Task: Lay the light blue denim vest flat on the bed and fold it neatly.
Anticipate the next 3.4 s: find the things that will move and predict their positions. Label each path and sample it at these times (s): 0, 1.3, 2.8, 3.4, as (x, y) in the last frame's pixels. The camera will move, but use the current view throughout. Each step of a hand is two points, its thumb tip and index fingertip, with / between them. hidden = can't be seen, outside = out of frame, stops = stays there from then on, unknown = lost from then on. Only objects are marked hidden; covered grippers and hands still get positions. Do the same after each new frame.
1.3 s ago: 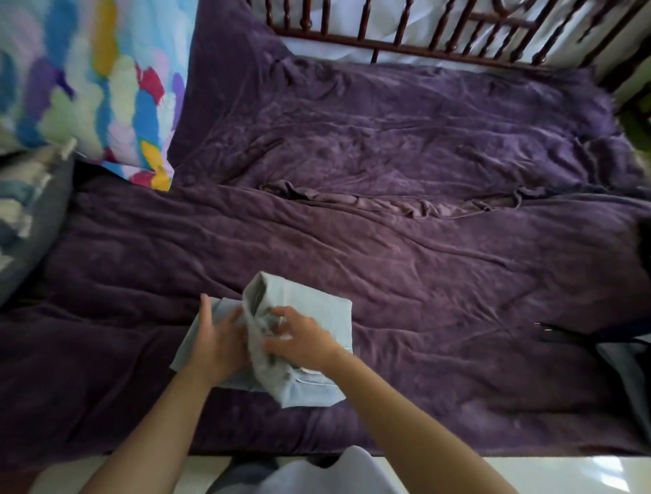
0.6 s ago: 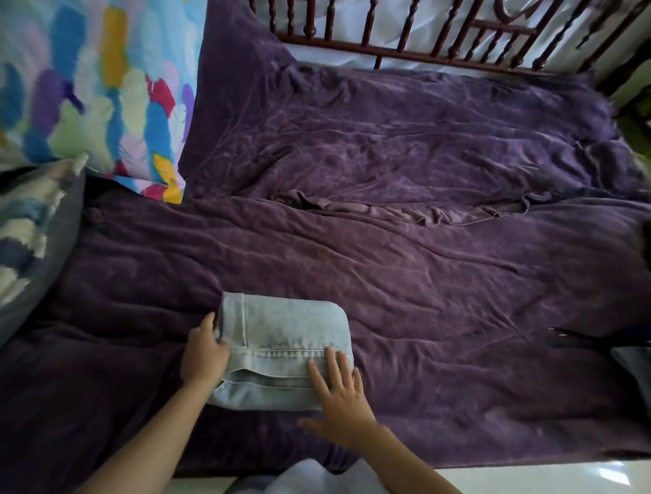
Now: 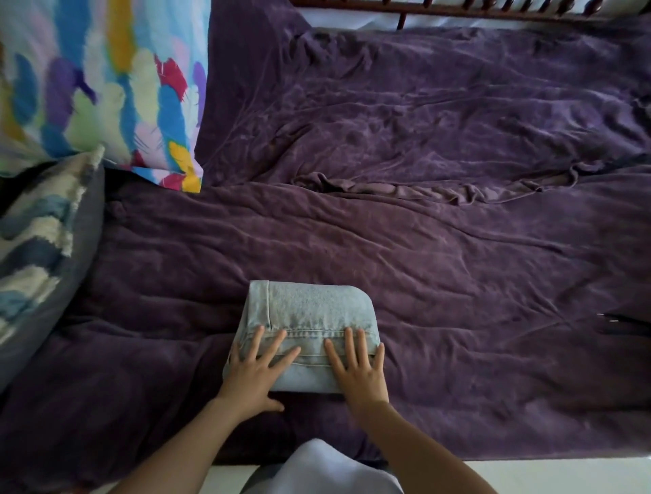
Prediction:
light blue denim vest: (303, 336) (573, 262) outside outside
left hand: (285, 406)/(298, 339) (506, 249)/(547, 243) outside outside
right hand: (345, 377)/(326, 336) (632, 393)/outside outside outside

